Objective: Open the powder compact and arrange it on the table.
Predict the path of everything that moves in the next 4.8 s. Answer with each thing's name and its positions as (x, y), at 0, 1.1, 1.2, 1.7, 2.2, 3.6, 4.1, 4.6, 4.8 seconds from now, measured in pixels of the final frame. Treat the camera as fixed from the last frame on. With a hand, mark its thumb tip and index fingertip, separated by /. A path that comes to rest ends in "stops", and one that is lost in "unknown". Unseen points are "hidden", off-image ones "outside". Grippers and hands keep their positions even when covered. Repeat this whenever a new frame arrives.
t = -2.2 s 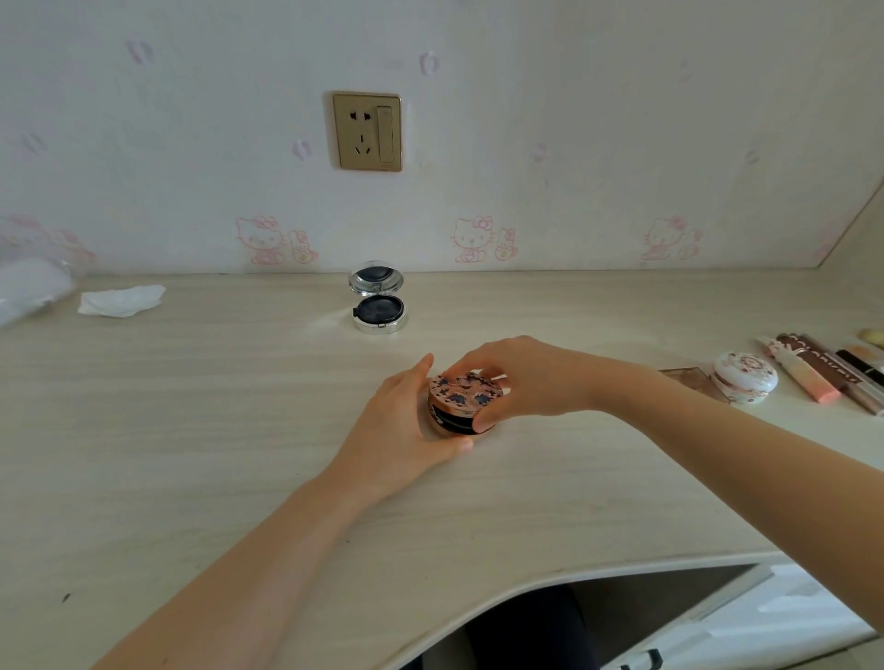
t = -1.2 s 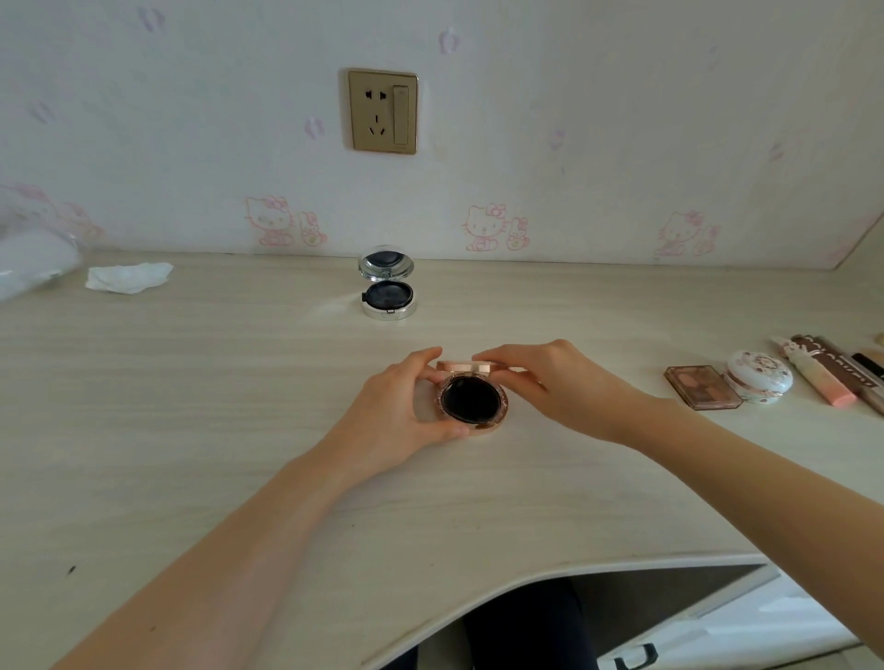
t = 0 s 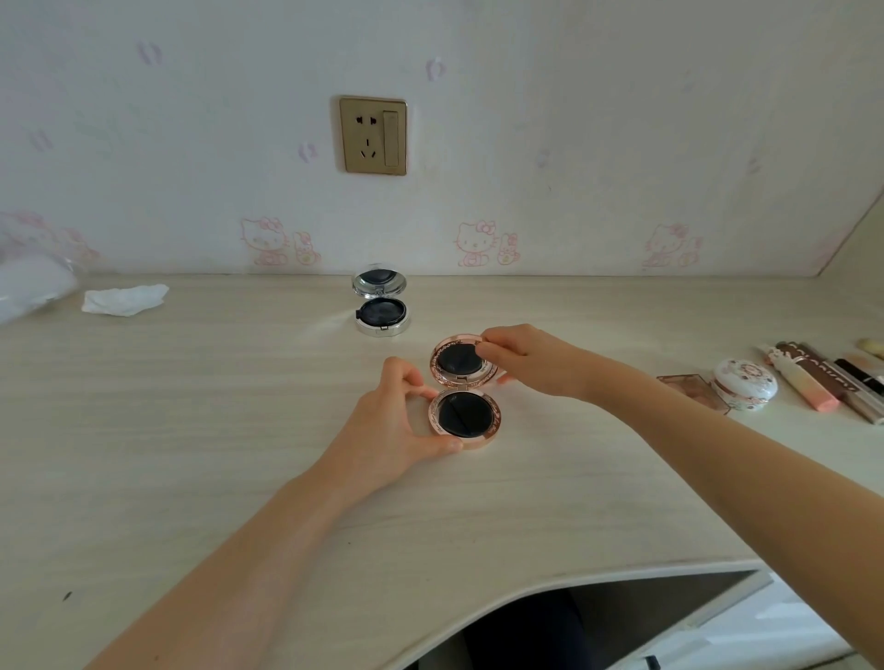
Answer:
rose gold floral powder compact: (464, 394) (464, 396) (464, 395) (463, 376) (451, 327) (444, 296) stops
left hand: (463, 448)/(422, 387) (466, 445)/(452, 391) (469, 443)/(454, 393) (464, 411)/(452, 371) (453, 347)/(437, 327) (470, 337)/(457, 318) (622, 381)/(612, 351) (734, 360)/(704, 348) (743, 364)/(701, 388)
right hand: (476, 345)/(488, 370) (493, 388)/(497, 351) (490, 413)/(500, 364) (471, 407)/(479, 369) (461, 348)/(462, 322) (507, 337)/(510, 303) (692, 364)/(685, 330) (783, 367)/(790, 397) (767, 365)/(764, 390)

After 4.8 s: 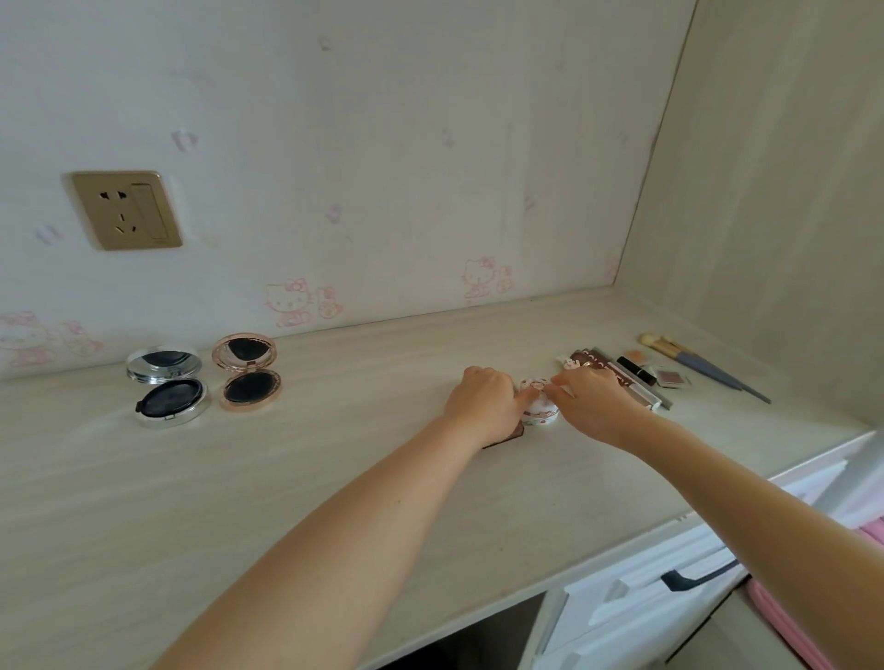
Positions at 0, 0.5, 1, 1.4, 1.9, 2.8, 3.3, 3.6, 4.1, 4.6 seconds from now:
small white round compact: (539, 403) (539, 398) (527, 384) (427, 387) (275, 443) (220, 487) (230, 497) (231, 496) (245, 497) (249, 499)
left hand: (530, 383)/(503, 411) (538, 392)/(521, 398) (524, 387)/(516, 373) (440, 418)/(424, 363) (287, 459)/(279, 418) (239, 526)/(214, 465) (255, 549)/(225, 479) (253, 545)/(225, 484) (260, 551)/(232, 478) (255, 535)/(217, 464)
right hand: (550, 379)/(558, 400) (549, 388)/(555, 385) (533, 387)/(530, 362) (435, 380)/(431, 368) (283, 421)/(276, 419) (198, 526)/(214, 448) (214, 548)/(222, 473) (212, 542)/(221, 473) (223, 512)/(227, 462) (222, 513)/(229, 464)

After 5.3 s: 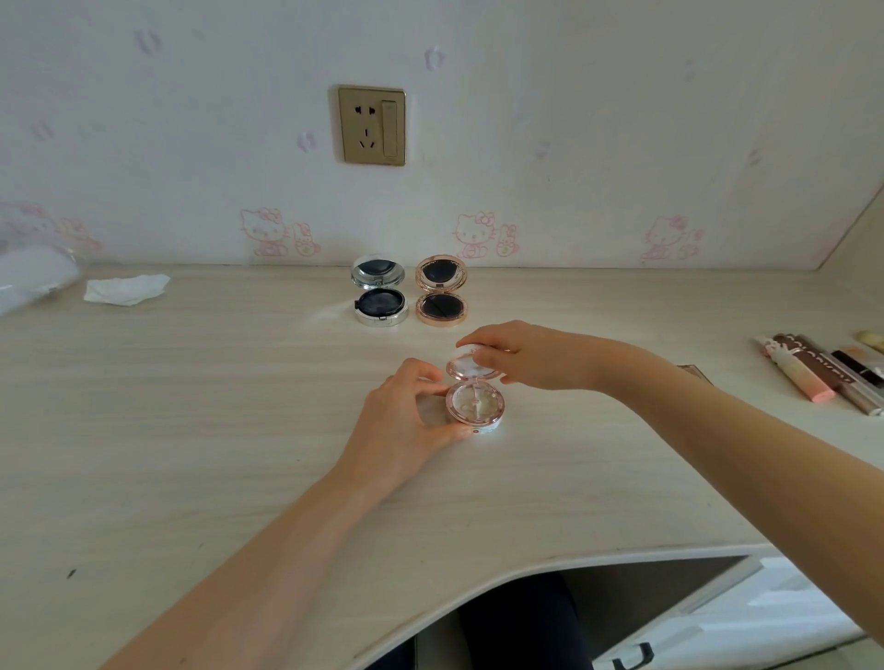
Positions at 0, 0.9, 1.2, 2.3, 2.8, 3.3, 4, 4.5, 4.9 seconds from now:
small white round compact: (475, 392) (475, 390) (475, 388) (512, 310) (503, 295) stops
left hand: (475, 435)/(441, 382) (482, 430)/(459, 394) (476, 427)/(459, 386) (508, 332)/(491, 319) (505, 338)/(498, 299) (506, 334)/(495, 299) (628, 373)/(618, 353) (684, 384)/(650, 362) (682, 392)/(671, 360)
right hand: (473, 349)/(458, 352) (486, 414)/(498, 363) (477, 422)/(484, 395) (515, 328)/(515, 326) (510, 318)/(513, 300) (513, 314)/(525, 288) (684, 364)/(682, 336) (710, 384)/(701, 396) (709, 376)/(706, 374)

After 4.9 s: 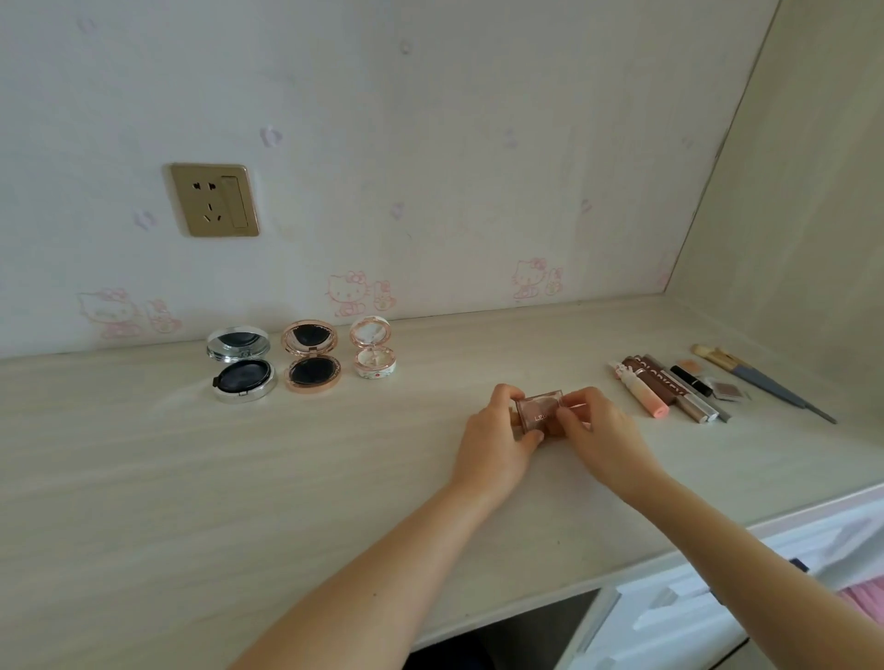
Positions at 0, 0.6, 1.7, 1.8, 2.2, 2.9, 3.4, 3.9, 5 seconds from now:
brown four-pan eyeshadow palette: (539, 412) (452, 414) (274, 467) (263, 464) (258, 466) (256, 466) (274, 459) (311, 471) (326, 474)
left hand: (537, 429)/(525, 399) (444, 418)/(437, 392) (254, 446)/(276, 454) (246, 441)/(276, 447) (241, 442)/(278, 443) (238, 445)/(279, 451) (241, 442)/(287, 447) (293, 497)/(286, 468) (302, 507)/(297, 476)
right hand: (559, 410)/(559, 407) (482, 407)/(468, 383) (276, 501)/(284, 423) (263, 493)/(278, 418) (251, 495)/(250, 426) (273, 451)/(259, 433) (298, 413)/(274, 396) (316, 421)/(298, 414) (316, 425)/(298, 429)

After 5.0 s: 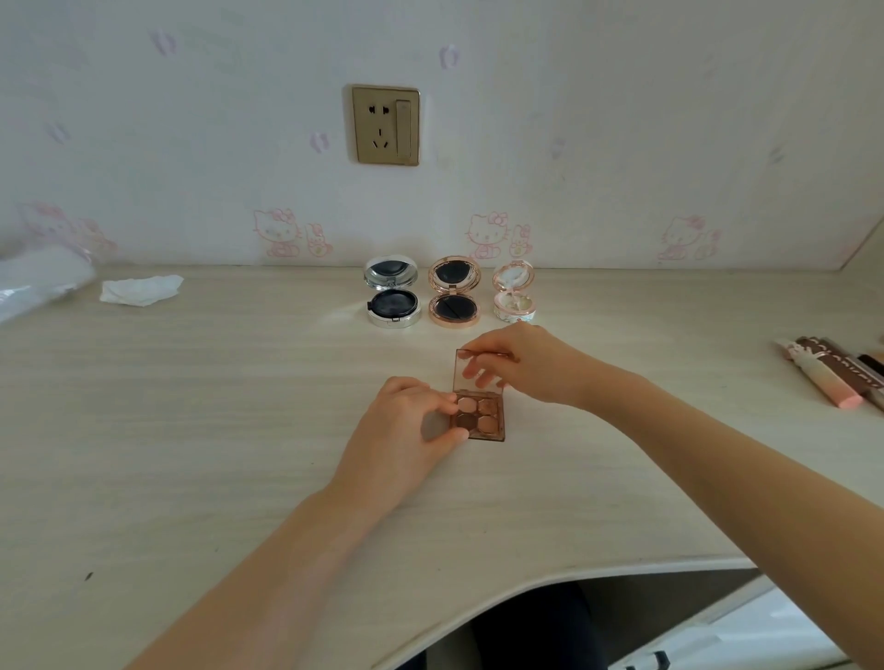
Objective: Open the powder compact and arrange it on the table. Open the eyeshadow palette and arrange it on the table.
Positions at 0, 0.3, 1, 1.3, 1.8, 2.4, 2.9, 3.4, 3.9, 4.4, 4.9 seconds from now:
brown four-pan eyeshadow palette: (479, 405) (479, 405) (455, 385) (414, 360) (391, 344) stops
left hand: (465, 430)/(459, 401) (465, 428)/(462, 404) (438, 405)/(441, 380) (397, 379)/(400, 353) (376, 360)/(377, 344) (377, 354)/(375, 340) (488, 379)/(486, 348) (695, 407)/(695, 373) (834, 363)/(831, 350) outside/(841, 333) outside/(857, 345)
right hand: (479, 357)/(457, 358) (501, 381)/(497, 345) (473, 412)/(469, 384) (436, 384)/(434, 370) (409, 359)/(416, 353) (420, 358)/(427, 346) (533, 388)/(533, 347) (762, 430)/(758, 384) outside outside outside

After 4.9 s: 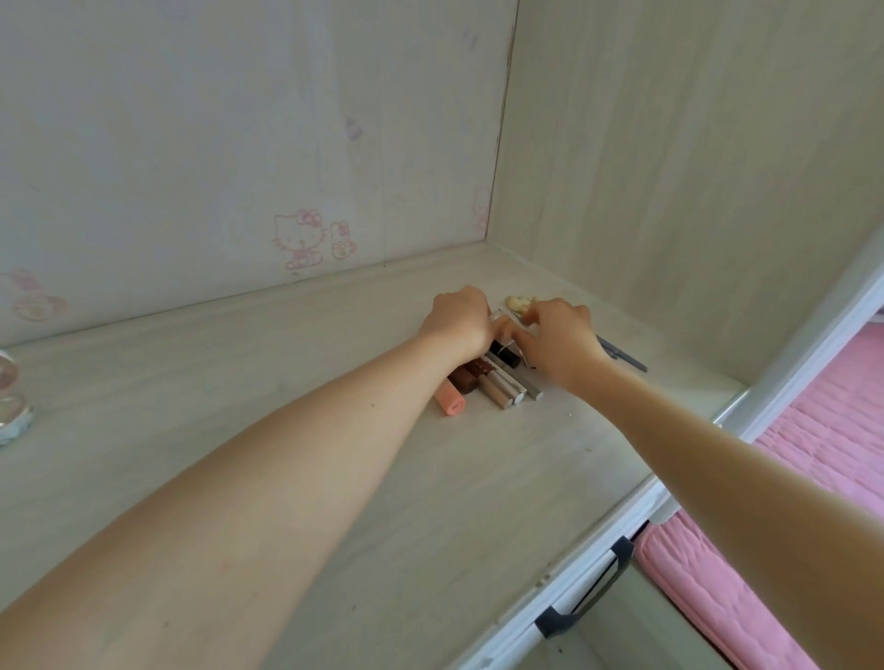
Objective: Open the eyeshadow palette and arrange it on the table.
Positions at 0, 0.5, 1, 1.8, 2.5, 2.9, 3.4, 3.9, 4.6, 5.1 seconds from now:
clear square orange eyeshadow case: (504, 327) (500, 294) (340, 343) outside outside outside outside outside outside outside
left hand: (505, 320)/(483, 322) (494, 289)/(484, 287) (329, 341)/(322, 329) outside outside outside outside outside outside outside
right hand: (515, 319)/(526, 324) (505, 288)/(520, 285) (371, 362)/(350, 300) outside outside outside outside outside outside outside

